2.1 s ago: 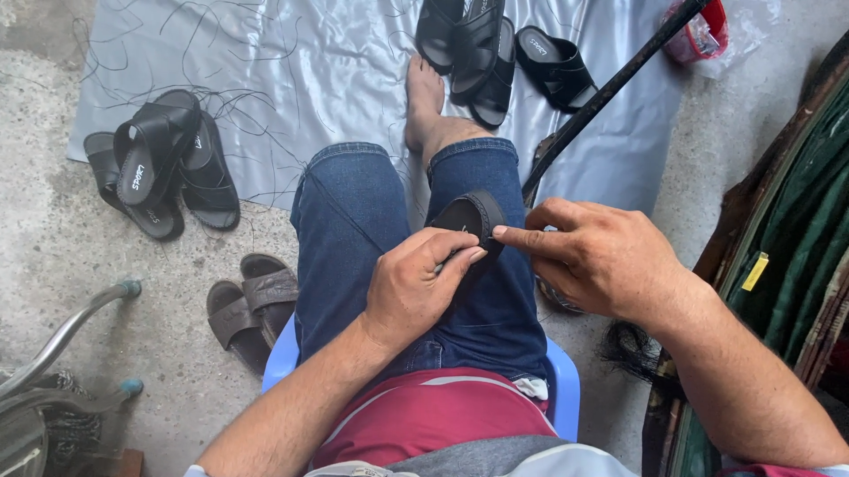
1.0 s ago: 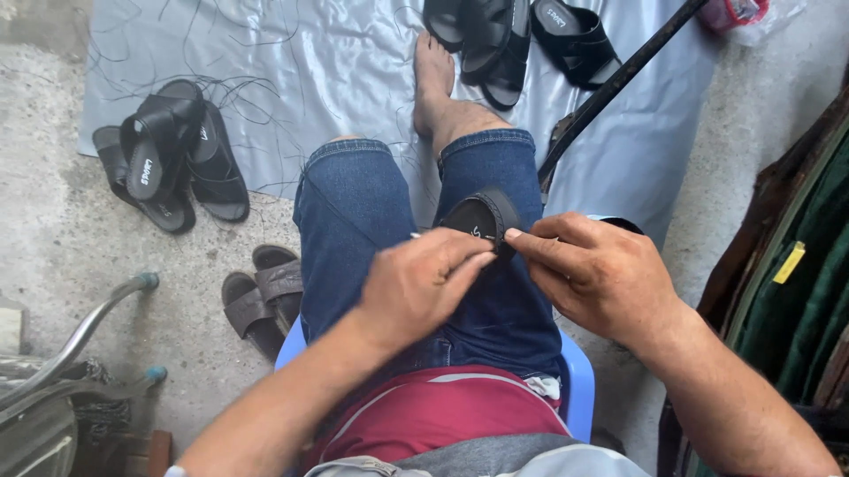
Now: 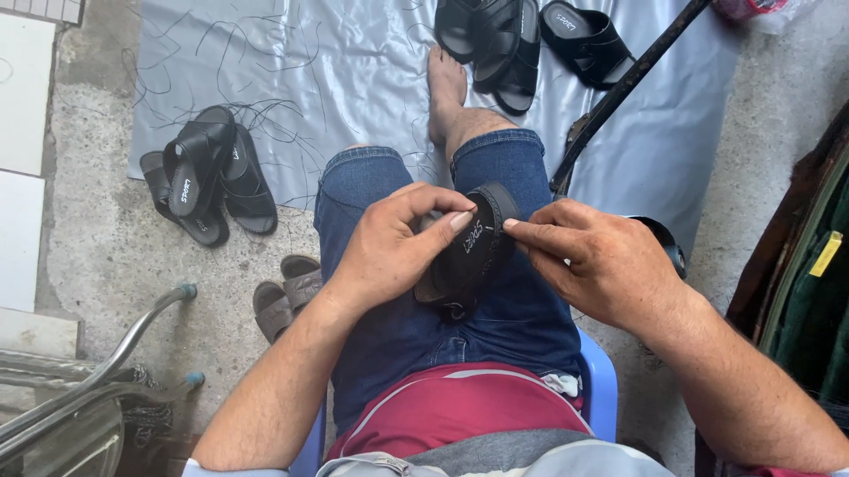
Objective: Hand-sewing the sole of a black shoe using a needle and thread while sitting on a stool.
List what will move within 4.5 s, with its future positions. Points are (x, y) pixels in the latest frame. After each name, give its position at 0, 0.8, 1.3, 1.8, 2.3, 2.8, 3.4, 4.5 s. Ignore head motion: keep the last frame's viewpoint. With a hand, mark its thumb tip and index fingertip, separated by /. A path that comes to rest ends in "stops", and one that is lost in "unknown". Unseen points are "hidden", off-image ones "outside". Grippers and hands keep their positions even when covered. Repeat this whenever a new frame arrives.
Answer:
black sandal: (471, 249) (483, 269) (467, 275) (450, 272) (438, 285) (438, 285) (438, 285) (471, 255)
brass-handled sewing awl: (494, 229) (497, 229) (581, 241) (551, 226) (503, 255) (540, 242) (584, 228) (553, 234)
black sewing thread: (478, 219) (486, 230) (517, 227) (504, 218) (457, 252) (325, 223) (520, 233) (514, 217)
left hand: (465, 219)/(472, 214) (476, 254)/(502, 222) (465, 238)/(497, 216) (433, 265)/(447, 204) (442, 263)/(456, 189) (171, 183)/(168, 175) (439, 266)/(448, 254) (471, 260)/(469, 220)
right hand: (527, 247)/(506, 225) (526, 256)/(505, 227) (542, 256)/(537, 220) (514, 236)/(513, 227) (469, 256)/(462, 242) (638, 215)/(649, 199) (535, 238)/(530, 227) (509, 238)/(510, 232)

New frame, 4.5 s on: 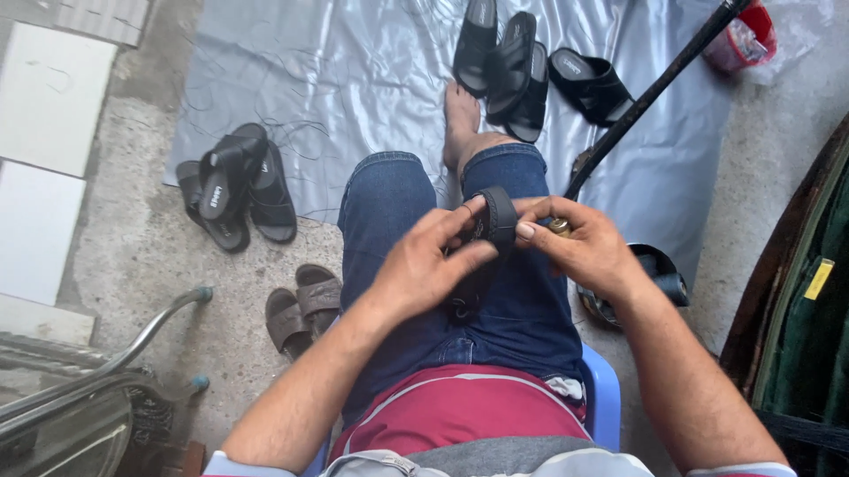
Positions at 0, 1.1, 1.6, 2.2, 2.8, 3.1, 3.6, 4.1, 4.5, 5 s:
black sandal: (486, 238) (469, 276) (471, 251) (473, 236) (480, 226) (479, 226) (481, 246) (489, 238) (482, 255) (491, 257)
brass-handled sewing awl: (558, 227) (678, 201) (490, 263) (491, 250) (512, 244) (511, 247) (500, 249) stops
black sewing thread: (524, 215) hidden (377, 252) (377, 252) (377, 252) (377, 252) (457, 259) (488, 253) (458, 264) (494, 249)
left hand: (485, 245)/(484, 211) (233, 183)/(235, 178) (480, 284)/(471, 259) (483, 264)/(479, 256) (504, 255)/(501, 249) (503, 257)/(500, 251) (452, 272)/(450, 275) (484, 261)/(489, 257) (430, 272)/(436, 264) (487, 253)/(499, 240)
right hand: (519, 229)/(520, 225) (643, 204)/(637, 147) (530, 278)/(497, 259) (533, 263)/(496, 245) (548, 258)/(517, 237) (546, 258)/(517, 242) (533, 265)/(512, 245) stops

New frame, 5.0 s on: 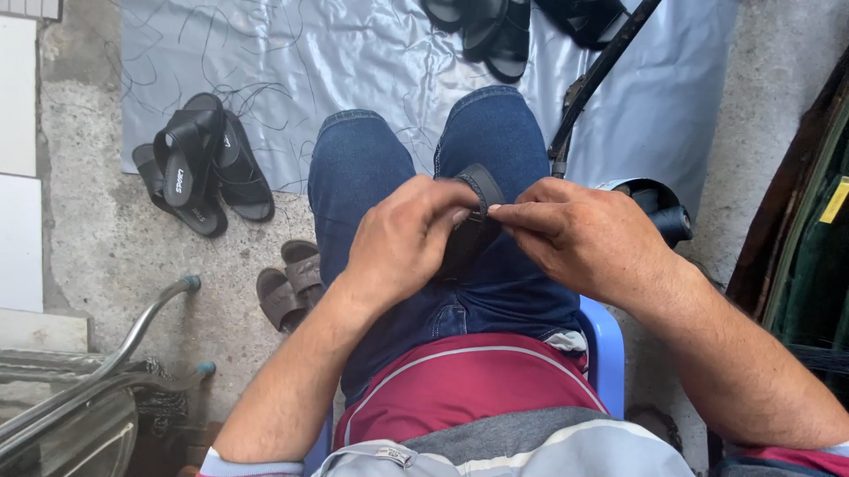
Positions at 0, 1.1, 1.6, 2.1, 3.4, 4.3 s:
black sandal: (471, 223) (460, 212) (451, 222) (450, 225) (458, 200) (455, 199)
brass-handled sewing awl: (482, 213) (530, 210) hidden hidden (546, 206) (472, 212)
black sewing thread: (475, 212) (483, 221) (549, 175) (522, 200) (504, 207) (352, 225)
left hand: (464, 219)/(477, 203) (452, 252)/(455, 190) (421, 209)/(427, 183) (412, 236)/(426, 221) (485, 246)/(484, 200) (461, 232)/(458, 223)
right hand: (514, 230)/(492, 211) (487, 222)/(483, 226) (548, 192)/(543, 177) (776, 138)/(813, 32) (504, 219)/(513, 217) (519, 219)/(477, 206)

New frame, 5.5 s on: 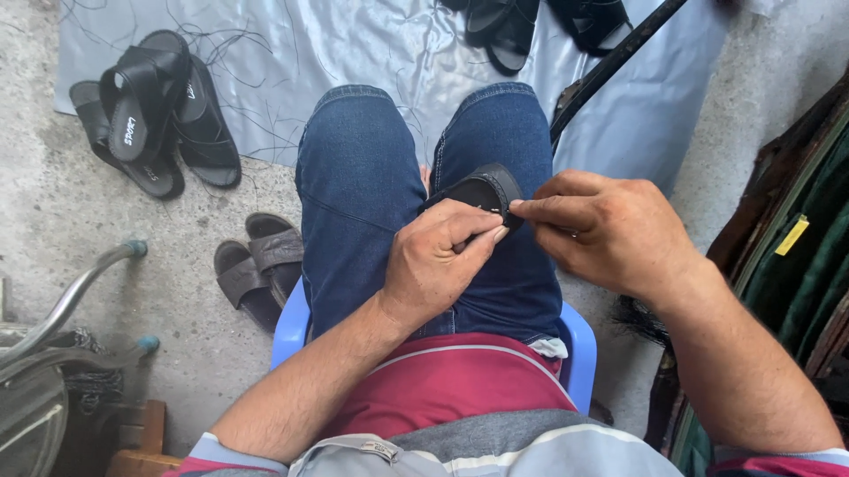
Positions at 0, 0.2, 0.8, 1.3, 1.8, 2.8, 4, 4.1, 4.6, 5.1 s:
black sandal: (478, 193) (483, 201) (485, 215) (472, 231) (478, 218) (480, 245) (493, 220) (485, 216) (455, 226) (470, 224)
brass-handled sewing awl: (501, 211) (494, 215) (496, 216) (600, 224) (557, 256) hidden (593, 232) (577, 239) (554, 324) (553, 280)
black sewing thread: (352, 216) (476, 219) (482, 215) (523, 209) (508, 242) hidden (561, 213) (550, 215) hidden hidden
left hand: (500, 231)/(500, 224) (477, 238)/(477, 230) (470, 235)/(499, 192) (475, 223)/(497, 204) (479, 278)/(504, 226) (449, 259)/(460, 242) (494, 258)/(494, 213) (498, 271)/(484, 209) (481, 327)/(479, 292) (493, 294)/(487, 247)
right hand: (539, 219)/(512, 207) (537, 233)/(509, 212) (530, 234)/(509, 213) (562, 256)/(559, 185) (510, 261)/(512, 269) unknown

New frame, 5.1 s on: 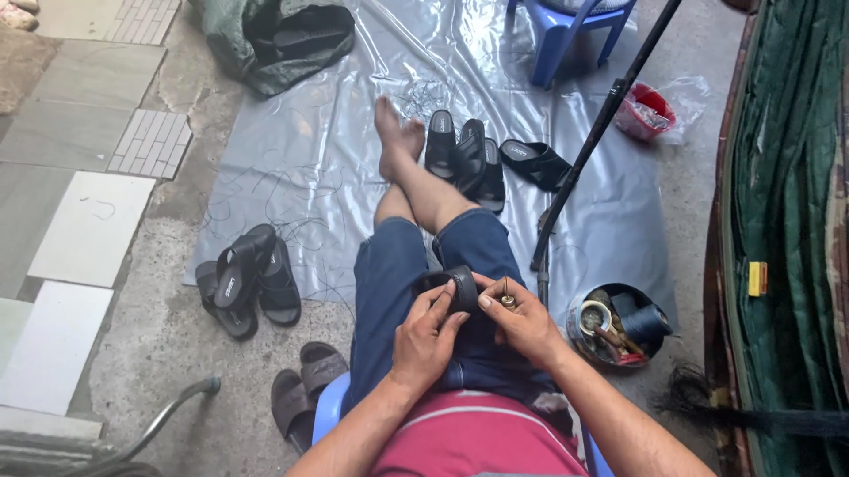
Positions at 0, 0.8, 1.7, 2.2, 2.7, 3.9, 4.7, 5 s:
black sandal: (454, 288) (450, 288) (446, 298) (446, 298) (445, 284) (452, 276) (448, 254) (458, 258)
brass-handled sewing awl: (508, 302) (509, 290) hidden hidden (455, 292) (480, 285) (472, 282) (471, 284)
black sewing thread: hidden hidden hidden hidden hidden (380, 300) (459, 280) (462, 281)
left hand: (466, 317)/(455, 284) (462, 317)/(455, 286) (397, 285)/(398, 279) (341, 311)/(344, 299) (450, 305)/(448, 299) (472, 293)/(474, 288) (445, 288)/(451, 287) (457, 283)/(465, 267)
right hand: (479, 301)/(479, 302) (480, 293)/(487, 301) (475, 294)/(467, 277) (526, 296)/(514, 273) (479, 299)/(463, 290) (505, 292)/(486, 283) (496, 290)/(481, 284) (496, 294)/(481, 286)

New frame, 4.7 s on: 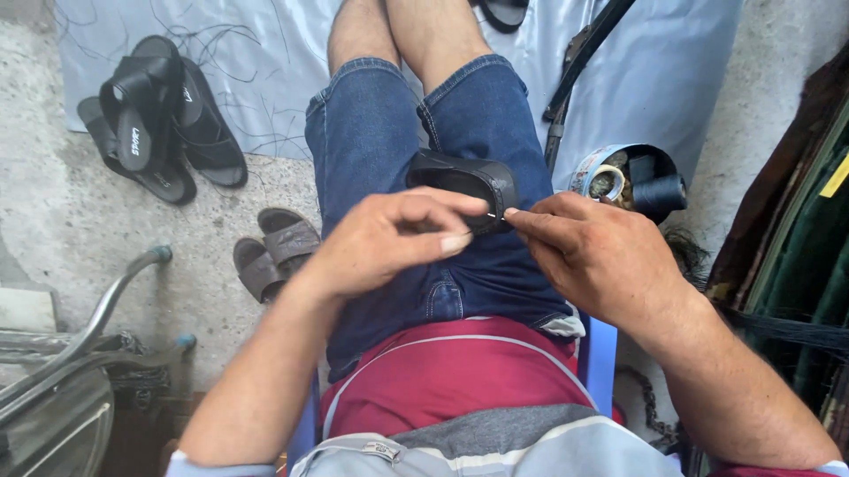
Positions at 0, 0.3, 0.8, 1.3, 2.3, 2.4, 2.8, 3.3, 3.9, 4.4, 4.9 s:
black sandal: (464, 183) (481, 191) (467, 188) (462, 198) (443, 214) (439, 216) (439, 211) (439, 215) (433, 195) (438, 204) (436, 202)
brass-handled sewing awl: (495, 216) (492, 218) (545, 229) (546, 217) (543, 229) (543, 230) (541, 235) (551, 215) (541, 217) (471, 222) (481, 219)
black sewing thread: (478, 223) (478, 211) (523, 223) (517, 203) (529, 228) (525, 223) (493, 233) (515, 204) (497, 229) (419, 220) (348, 211)
left hand: (458, 246)/(467, 240) (472, 218)/(487, 193) (481, 223)/(508, 201) (460, 243)/(463, 179) (411, 205)/(422, 179) (406, 202)/(418, 183) (426, 247)/(440, 230) (442, 259)/(446, 211) (475, 250)/(471, 215) (439, 236)/(439, 213) (470, 238)/(467, 229)
right hand: (531, 234)/(509, 222) (529, 239)/(507, 223) (572, 269)/(551, 213) (507, 226)/(513, 202) outside (844, 110)/outside (506, 238)/(506, 205) (510, 223)/(509, 218) (505, 227)/(510, 214) (518, 238)/(477, 220) (527, 229)/(486, 213)

